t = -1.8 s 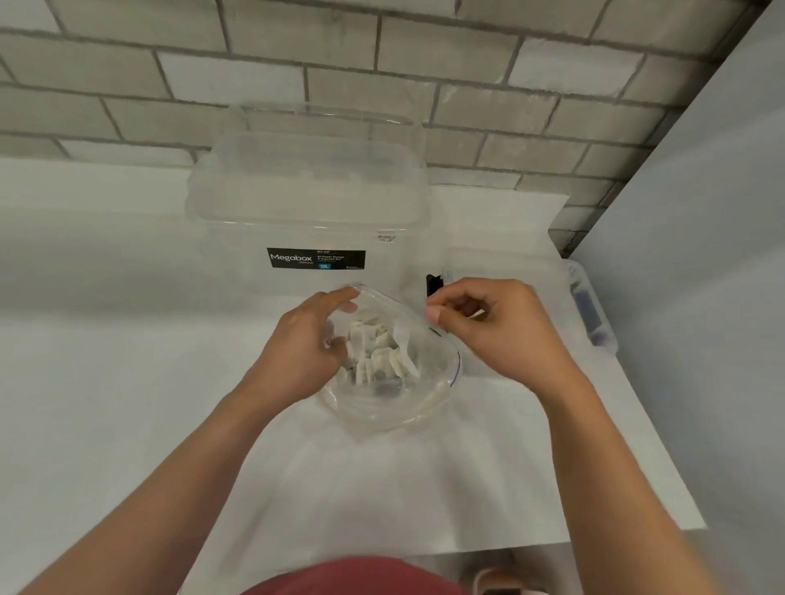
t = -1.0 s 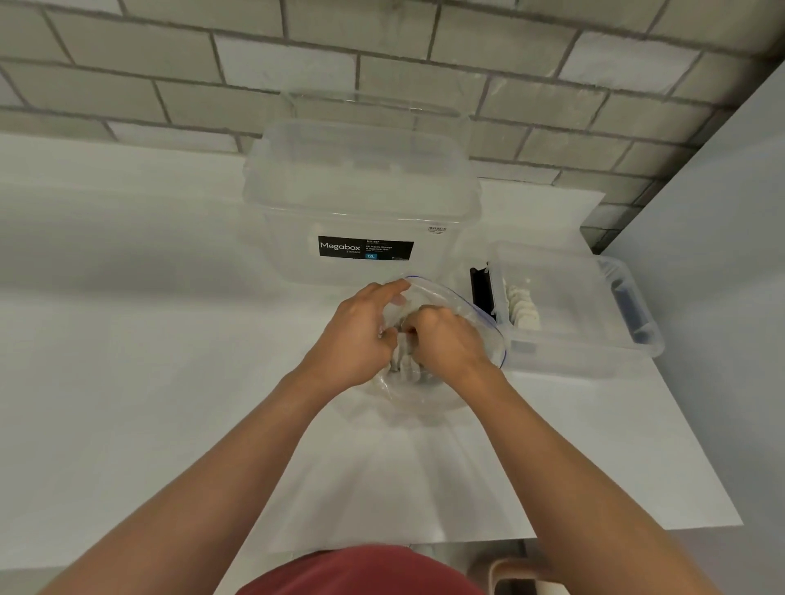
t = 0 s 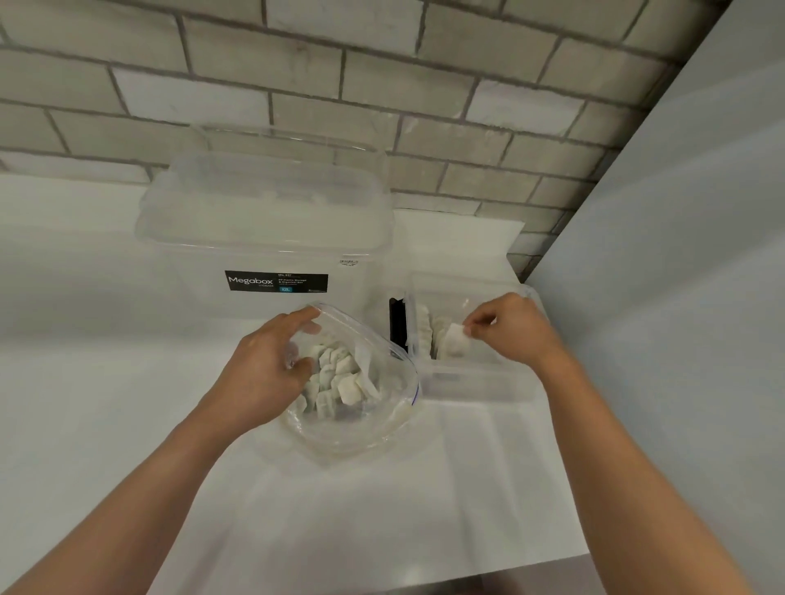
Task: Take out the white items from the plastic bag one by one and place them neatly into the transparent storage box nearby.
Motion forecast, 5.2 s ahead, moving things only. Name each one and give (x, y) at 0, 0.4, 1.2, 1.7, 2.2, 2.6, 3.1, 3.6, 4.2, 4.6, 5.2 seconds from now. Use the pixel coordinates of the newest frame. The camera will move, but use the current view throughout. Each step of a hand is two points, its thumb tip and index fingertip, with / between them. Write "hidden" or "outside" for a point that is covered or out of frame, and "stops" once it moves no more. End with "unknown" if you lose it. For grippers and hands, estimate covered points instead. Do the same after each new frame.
clear plastic zip bag: (351, 382) (348, 379) (335, 390) (341, 392) (343, 393) (329, 400) (354, 399) (361, 391) (356, 388) (334, 392) (344, 394)
small white sachet: hidden hidden hidden hidden hidden (324, 390) (429, 298) (450, 352) stops
left hand: (308, 359)/(320, 308) (303, 355)/(316, 305) (293, 374)/(314, 319) (298, 377)/(315, 323) (302, 384)/(322, 330) (329, 407)/(334, 361) (334, 379)/(340, 337) (336, 368)/(334, 323) (316, 366)/(326, 319) (296, 376)/(313, 329) (309, 375)/(323, 329)
right hand: (470, 329)/(465, 332) (459, 359)/(456, 353) (346, 388)/(338, 396) (341, 389)/(356, 384) (348, 392)/(355, 391) (349, 365)/(337, 366) (456, 284)/(456, 280) (464, 360)/(454, 364) (458, 351)/(457, 341) (347, 387)/(334, 386) (364, 389)/(352, 392)

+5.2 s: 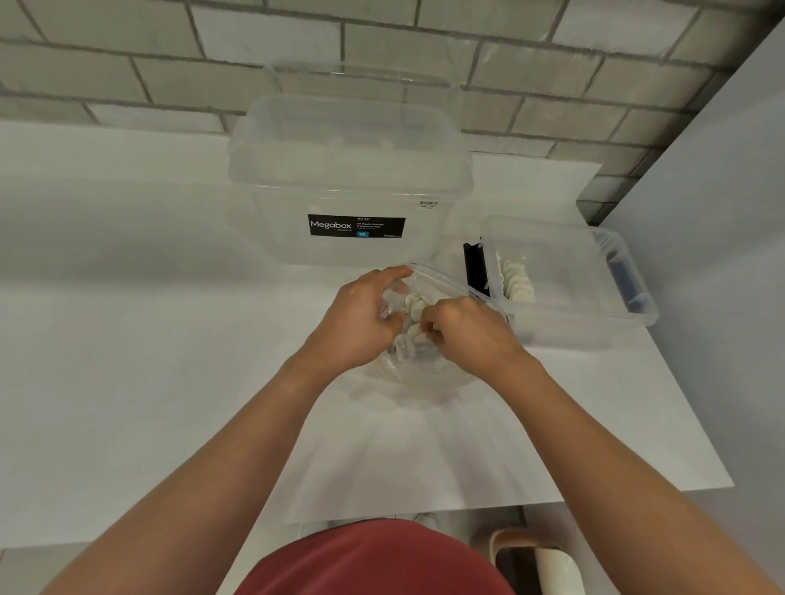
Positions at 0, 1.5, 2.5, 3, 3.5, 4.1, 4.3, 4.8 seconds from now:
clear plastic zip bag: (432, 331) (437, 322) (426, 327) (428, 325) (435, 317) stops
small white sachet: hidden hidden hidden (421, 327) (569, 224) (545, 281) stops
left hand: (398, 313)/(409, 269) (400, 299)/(405, 256) (388, 311)/(406, 261) (395, 307)/(407, 260) (395, 298)/(406, 249) (399, 298)/(408, 250) (401, 295)/(410, 248) (384, 297)/(403, 248)
right hand: (443, 330)/(432, 334) (556, 270)/(545, 273) (431, 323)/(417, 319) (442, 322)/(433, 325) (600, 213)/(592, 212) (560, 271)/(551, 272) (555, 269)/(551, 268) (515, 246)/(520, 249)

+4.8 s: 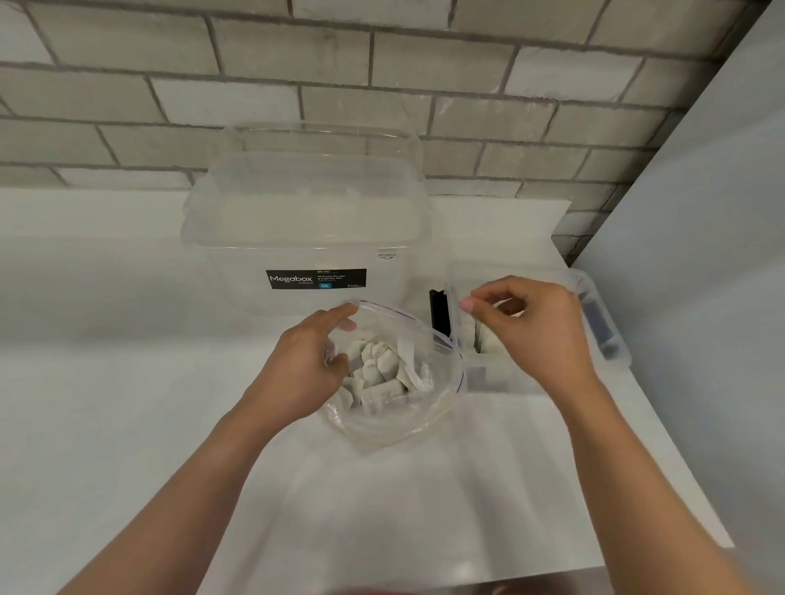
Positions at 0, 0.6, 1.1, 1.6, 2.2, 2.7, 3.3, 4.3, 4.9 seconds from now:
clear plastic zip bag: (392, 374) (393, 394) (391, 394) (373, 390) (380, 398) (401, 385) (397, 378) (389, 380) (367, 387)
small white sachet: hidden hidden hidden (370, 367) (375, 381) (520, 288) (518, 328) (505, 327) (505, 327)
left hand: (340, 355)/(358, 304) (356, 380)/(368, 326) (357, 381)/(367, 324) (361, 395)/(370, 344) (375, 386)/(367, 388) (385, 355)/(383, 318) (375, 347)/(368, 313) (353, 360)/(365, 318) (349, 368)/(363, 322)
right hand: (468, 301)/(474, 304) (400, 387)/(382, 386) (379, 391)/(374, 394) (397, 371)/(384, 358) (390, 370)/(379, 357) (554, 275)/(554, 270) (524, 321)/(527, 313) (386, 376)/(362, 371) (387, 372)/(375, 368)

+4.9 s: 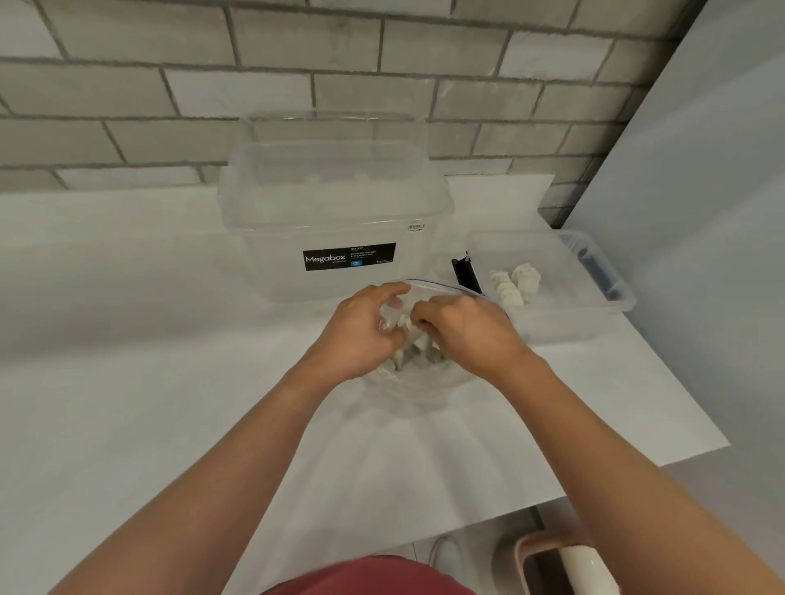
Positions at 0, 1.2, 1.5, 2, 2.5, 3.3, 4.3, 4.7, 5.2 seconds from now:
clear plastic zip bag: (424, 343) (459, 332) (458, 331) (447, 335) (436, 337) (446, 338) (447, 333) stops
small white sachet: hidden (543, 267) (533, 293) (537, 287) (537, 287) (537, 287) hidden hidden hidden
small white sachet: hidden hidden hidden hidden hidden hidden (550, 271) (537, 292) (537, 288)
left hand: (406, 328)/(412, 286) (445, 307)/(427, 274) (444, 306)/(424, 275) (410, 317)/(417, 278) (398, 325)/(414, 284) (413, 322)/(418, 281) (410, 311)/(418, 271) stops
right hand: (435, 332)/(424, 329) (559, 255)/(551, 256) (540, 287)/(538, 289) (545, 264)/(545, 258) (440, 328)/(424, 329) (438, 334)/(422, 332) (568, 256)/(555, 260) (541, 279)/(536, 280) (550, 253)/(548, 247)

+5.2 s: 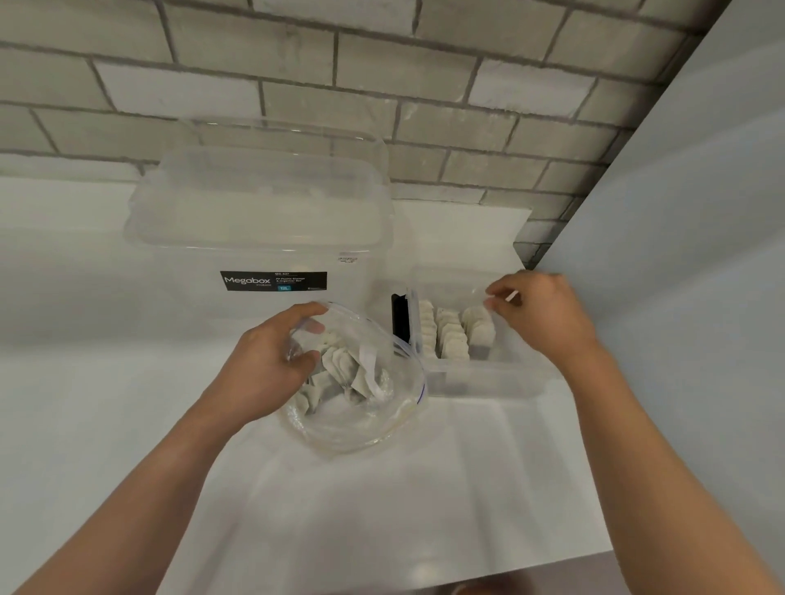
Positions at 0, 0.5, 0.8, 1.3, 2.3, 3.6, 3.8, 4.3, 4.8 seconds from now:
clear plastic zip bag: (353, 378) (355, 387) (350, 387) (343, 388) (338, 393) (346, 383) (347, 386) (340, 387) (332, 391)
small white sachet: hidden hidden hidden hidden (339, 362) (482, 344) stops
left hand: (313, 351)/(327, 308) (318, 368)/(332, 324) (306, 368)/(325, 323) (300, 368)/(316, 323) (326, 375)/(321, 376) (310, 349)/(322, 317) (302, 355)/(322, 321) (294, 364)/(320, 327) (290, 364)/(315, 328)
right hand: (491, 301)/(490, 294) (357, 382)/(357, 383) (311, 395)/(321, 392) (308, 406)/(310, 405) (355, 357)/(351, 338) (494, 336)/(494, 333) (491, 317)/(495, 310) (340, 388)/(321, 392) (327, 405)/(309, 406)

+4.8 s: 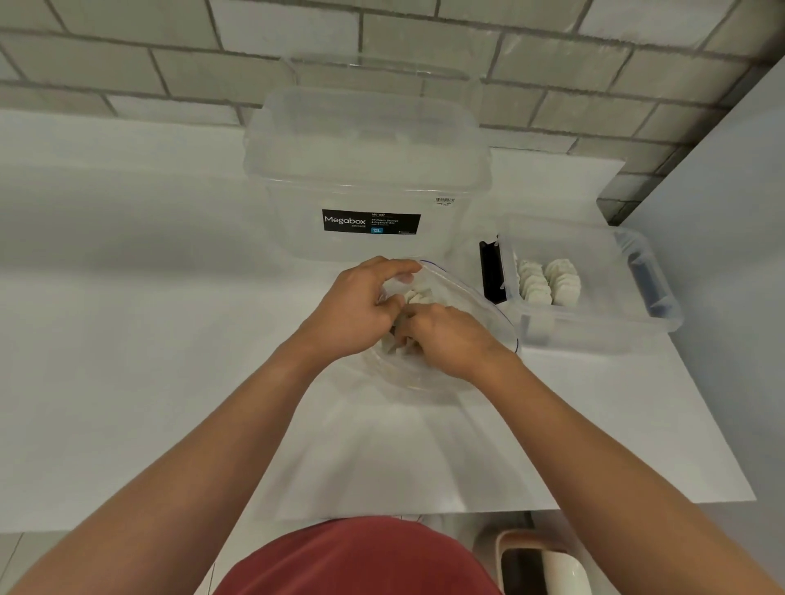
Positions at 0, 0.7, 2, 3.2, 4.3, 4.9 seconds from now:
clear plastic zip bag: (434, 325) (428, 324) (448, 326) (432, 327) (426, 326) (453, 331)
small white sachet: hidden hidden hidden hidden (434, 304) (457, 304)
left hand: (396, 297)/(419, 264) (392, 295)/(416, 265) (412, 291)/(434, 258) (393, 296)/(423, 262) (431, 312)/(425, 266) (452, 325)/(450, 290)
right hand: (418, 343)/(400, 342) (422, 324)/(406, 326) (608, 273)/(595, 266) (449, 318)/(439, 316) (449, 300)/(445, 303) (482, 301)/(477, 298)

